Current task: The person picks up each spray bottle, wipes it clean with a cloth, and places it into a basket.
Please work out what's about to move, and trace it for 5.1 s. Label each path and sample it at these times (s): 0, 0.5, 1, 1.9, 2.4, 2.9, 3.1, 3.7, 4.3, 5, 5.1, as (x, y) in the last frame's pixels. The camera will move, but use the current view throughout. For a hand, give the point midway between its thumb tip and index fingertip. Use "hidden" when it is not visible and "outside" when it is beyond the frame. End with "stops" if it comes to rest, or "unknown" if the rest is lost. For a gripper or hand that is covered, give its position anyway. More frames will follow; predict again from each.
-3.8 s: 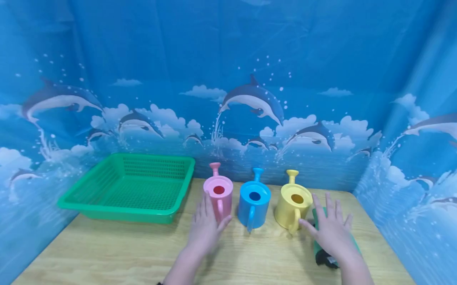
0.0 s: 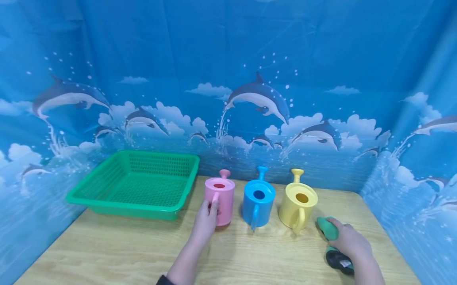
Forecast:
pink watering can: (220, 200) (218, 204) (219, 204) (217, 202) (225, 204) (226, 199) (232, 202) (245, 207) (244, 210) (244, 214) (243, 214)
green cloth with black trim: (334, 245) (339, 243) (346, 230) (346, 214) (329, 212) (316, 213) (311, 213) (272, 214) (264, 220) (262, 224) (262, 224)
left hand: (216, 203) (211, 197) (208, 198) (202, 195) (207, 196) (205, 193) (212, 194) (228, 197) (236, 202) stops
right hand: (327, 232) (332, 229) (343, 213) (348, 195) (329, 196) (315, 200) (309, 200) (268, 208) (254, 209) (249, 214) (249, 215)

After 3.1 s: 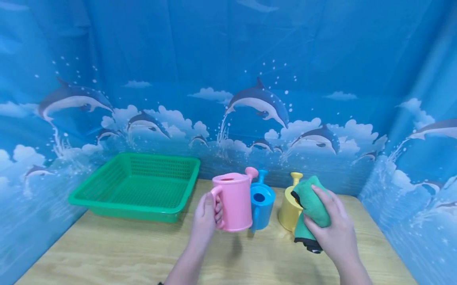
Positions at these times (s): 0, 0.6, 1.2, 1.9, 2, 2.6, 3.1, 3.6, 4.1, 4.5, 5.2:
pink watering can: (233, 203) (246, 207) (245, 211) (245, 214) (244, 214) (233, 201) (231, 200) (236, 203) (237, 206) (241, 207) (224, 194)
green cloth with black trim: (311, 214) (272, 214) (265, 220) (263, 224) (263, 224) (254, 234) (254, 240) (256, 237) (258, 229) (262, 226) (249, 240)
left hand: (213, 195) (229, 198) (237, 203) (238, 207) (237, 206) (219, 198) (213, 197) (220, 201) (226, 206) (228, 208) (203, 197)
right hand: (308, 202) (268, 209) (254, 209) (250, 215) (249, 216) (240, 226) (238, 233) (242, 225) (246, 213) (253, 211) (235, 226)

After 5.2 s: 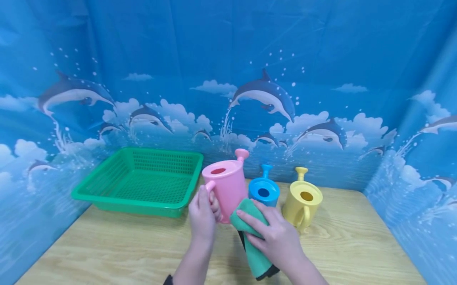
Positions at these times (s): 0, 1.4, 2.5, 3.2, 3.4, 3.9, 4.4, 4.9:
pink watering can: (228, 191) (247, 203) (233, 193) (236, 195) (240, 198) (253, 206) (239, 197) (235, 194)
green cloth with black trim: (254, 237) (268, 222) (256, 231) (263, 233) (265, 227) (279, 220) (268, 230) (277, 242)
left hand: (207, 194) (229, 202) (211, 196) (213, 196) (220, 199) (232, 206) (215, 200) (210, 197)
right hand: (239, 223) (263, 201) (244, 213) (249, 213) (255, 207) (274, 198) (258, 208) (256, 221)

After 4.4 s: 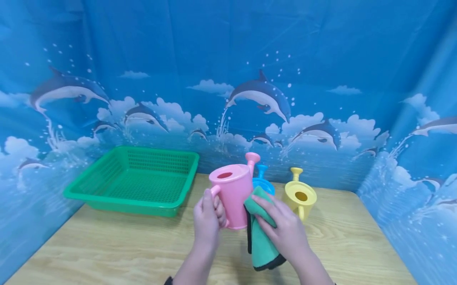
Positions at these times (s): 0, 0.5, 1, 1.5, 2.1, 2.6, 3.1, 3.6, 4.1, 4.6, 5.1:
pink watering can: (235, 196) (231, 193) (240, 198) (252, 207) (241, 199) (237, 195) (254, 206) (251, 203) (237, 195) (247, 200) (254, 204)
green cloth with black trim: (263, 229) (272, 241) (275, 233) (281, 220) (275, 232) (278, 238) (287, 222) (286, 225) (287, 236) (294, 236) (292, 224)
left hand: (211, 199) (206, 196) (216, 200) (228, 207) (216, 201) (210, 199) (223, 205) (218, 204) (201, 197) (210, 200) (219, 205)
right hand: (253, 207) (251, 220) (260, 210) (279, 194) (264, 202) (262, 213) (280, 197) (277, 199) (268, 211) (276, 208) (282, 197)

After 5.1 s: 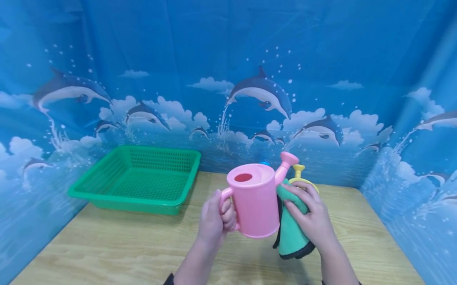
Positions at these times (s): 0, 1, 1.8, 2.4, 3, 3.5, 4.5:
pink watering can: (255, 201) (252, 200) (249, 197) (260, 206) (246, 197) (236, 192) (231, 189)
green cloth with black trim: (293, 221) (290, 221) (291, 226) (295, 213) (285, 225) (287, 237) (295, 226)
left hand: (220, 202) (216, 202) (212, 201) (227, 207) (208, 199) (203, 196) (207, 197)
right hand: (283, 194) (281, 194) (278, 199) (295, 186) (274, 197) (268, 211) (288, 205)

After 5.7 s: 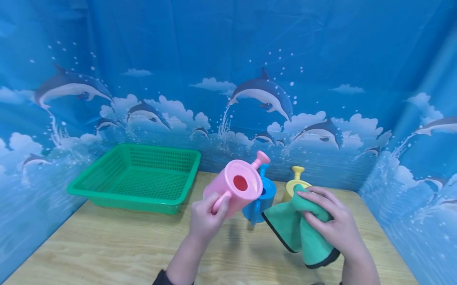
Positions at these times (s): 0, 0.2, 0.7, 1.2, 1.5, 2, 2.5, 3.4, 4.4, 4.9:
pink watering can: (231, 188) (232, 188) (233, 191) (233, 194) (231, 193) (241, 202) (248, 211) (242, 211) (235, 213) (238, 216)
green cloth with black trim: (303, 226) (304, 226) (307, 224) (307, 223) (309, 224) (305, 222) (288, 220) (273, 222) (257, 218) (248, 211)
left hand: (222, 208) (225, 211) (230, 216) (232, 217) (231, 217) (243, 228) (253, 242) (249, 235) stops
right hand: (301, 204) (304, 204) (306, 202) (305, 201) (309, 201) (315, 196) (290, 198) (258, 212) (228, 201) (219, 200)

